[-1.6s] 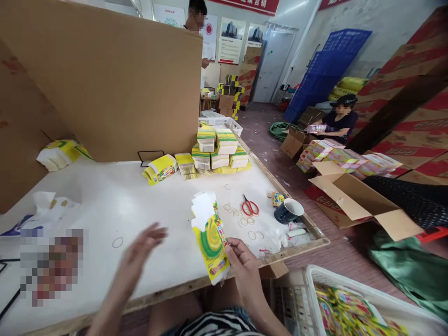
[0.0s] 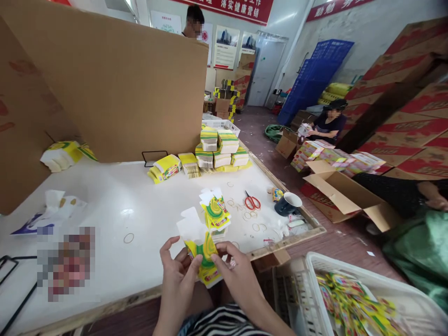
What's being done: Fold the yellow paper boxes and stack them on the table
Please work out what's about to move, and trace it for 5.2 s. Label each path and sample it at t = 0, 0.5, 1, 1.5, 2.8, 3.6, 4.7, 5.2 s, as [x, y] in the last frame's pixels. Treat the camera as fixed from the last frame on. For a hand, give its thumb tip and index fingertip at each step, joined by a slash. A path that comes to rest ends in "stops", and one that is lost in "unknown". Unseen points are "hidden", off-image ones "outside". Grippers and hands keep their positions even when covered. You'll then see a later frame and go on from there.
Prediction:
yellow paper box: [202, 254] [213, 298] [243, 268] [288, 308] hidden hidden hidden hidden
yellow paper box: [215, 209] [215, 209] [215, 209] [215, 209] [228, 223] [251, 280] [252, 277] [256, 282]
left hand: [202, 253]/[182, 239] [208, 284]/[205, 269] [238, 257]/[239, 246] [289, 294]/[283, 271] [244, 262]/[256, 260] [268, 263]/[268, 252] [272, 287]/[264, 259] [274, 281]/[267, 266]
right hand: [214, 256]/[213, 253] [219, 266]/[218, 273] [259, 255]/[247, 248] [294, 300]/[285, 273] [250, 226]/[249, 230] [283, 272]/[277, 279] [268, 274]/[266, 285] [276, 276]/[275, 282]

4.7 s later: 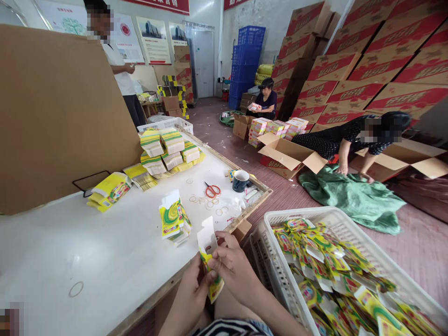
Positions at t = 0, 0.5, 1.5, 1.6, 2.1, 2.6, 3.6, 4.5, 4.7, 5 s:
yellow paper box: [211, 264] [215, 267] [222, 280] [221, 277] [222, 280] [302, 236] hidden hidden hidden hidden
yellow paper box: [170, 216] [170, 216] [170, 216] [170, 216] [170, 216] [172, 216] [210, 270] [219, 270] [218, 264] [223, 269]
left hand: [215, 268]/[211, 245] [214, 262]/[214, 249] [219, 273]/[217, 251] [218, 270]/[216, 248] [220, 271]/[217, 246] [182, 235]/[176, 221] [207, 268]/[212, 241] [211, 261]/[212, 244] [214, 259]/[210, 242] [218, 269]/[206, 241]
right hand: [210, 259]/[210, 269] [221, 255]/[220, 261] [231, 250]/[220, 252] [227, 260]/[219, 250] [225, 256]/[218, 248] [287, 230]/[285, 223] unknown

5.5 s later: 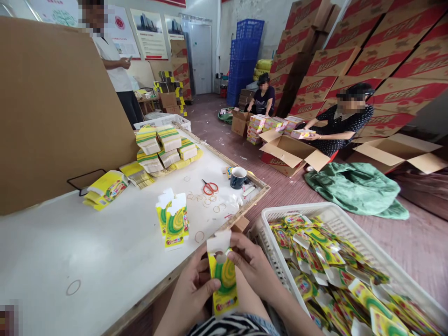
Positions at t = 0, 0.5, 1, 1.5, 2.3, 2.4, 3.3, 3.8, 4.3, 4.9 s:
yellow paper box: [176, 222] [176, 222] [176, 222] [174, 217] [202, 261] [204, 261] [220, 277] [216, 274] [223, 277] hidden
left hand: [220, 279]/[209, 240] [221, 272]/[219, 246] [227, 273]/[224, 247] [174, 246]/[181, 233] [199, 270]/[206, 251] [202, 264]/[206, 249] [213, 272]/[202, 241] [211, 268]/[212, 247] [220, 270]/[218, 251] [170, 233]/[173, 227]
right hand: [230, 250]/[220, 246] [229, 261]/[222, 248] [231, 252]/[223, 247] [239, 233]/[233, 237] unknown

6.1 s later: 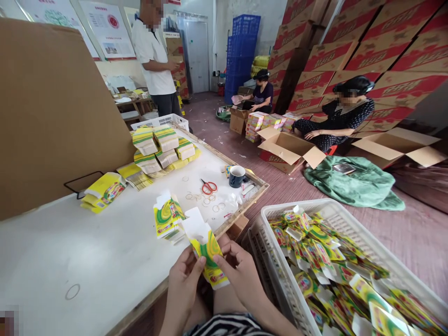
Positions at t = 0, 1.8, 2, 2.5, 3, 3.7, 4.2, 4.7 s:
yellow paper box: [209, 256] [218, 269] [223, 279] [296, 227] [291, 250] stops
yellow paper box: [166, 214] [166, 214] [166, 214] [165, 214] [201, 242] [200, 272] [206, 255] [218, 281]
right hand: [215, 257]/[217, 259] [223, 260]/[217, 245] [224, 250]/[221, 245] [278, 220]/[277, 215] [218, 235]/[211, 246] [212, 256]/[213, 256] [214, 257]/[215, 246] [223, 250]/[216, 248]

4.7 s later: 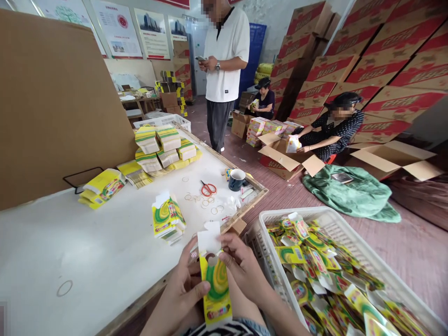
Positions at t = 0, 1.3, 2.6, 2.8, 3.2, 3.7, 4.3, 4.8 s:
yellow paper box: [216, 283] [287, 234] hidden hidden hidden hidden hidden hidden
yellow paper box: [163, 213] [166, 214] [202, 266] [205, 268] [205, 258] [217, 288] [217, 285] [218, 284]
left hand: [208, 279]/[201, 241] [177, 237]/[167, 218] [194, 267]/[203, 251] [198, 269]/[204, 253] [201, 256]/[191, 239] [212, 283]/[205, 255] [208, 290]/[213, 258] [210, 284]/[211, 255]
right hand: [221, 252]/[214, 250] [269, 228]/[268, 223] [213, 258]/[211, 257] [210, 263]/[210, 258] [212, 260]/[214, 260] [220, 259]/[215, 266] [217, 273]/[216, 257] [218, 270]/[217, 257]

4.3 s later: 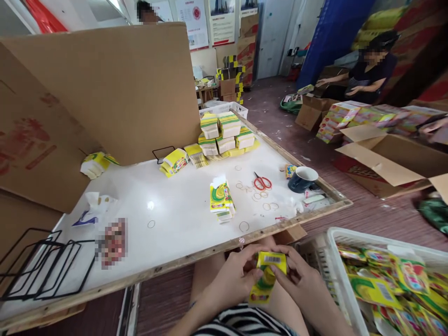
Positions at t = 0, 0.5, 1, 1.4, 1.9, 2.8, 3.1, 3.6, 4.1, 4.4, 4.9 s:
yellow paper box: [267, 276] [267, 276] [394, 274] [387, 288] stops
yellow paper box: [220, 194] [220, 194] [222, 191] [220, 192] [221, 190] [259, 256] [258, 250] [269, 281] [269, 272] [267, 272] [270, 278]
left hand: [262, 277]/[271, 250] [266, 272]/[268, 246] [237, 221]/[235, 202] [221, 209]/[224, 207] [223, 204]/[223, 202] [267, 248]/[271, 238] [265, 244]/[257, 227] [276, 272]/[268, 244] [275, 268]/[273, 244] [275, 268]/[274, 243] [281, 271]/[277, 247]
right hand: [272, 265]/[270, 250] [274, 263]/[272, 250] [381, 259]/[373, 251] [306, 245]/[296, 242] [279, 253]/[269, 253] [279, 258]/[271, 254] [276, 252]/[273, 259] [287, 253]/[282, 257] [286, 265]/[280, 248] [285, 267]/[280, 249] [290, 267]/[283, 252]

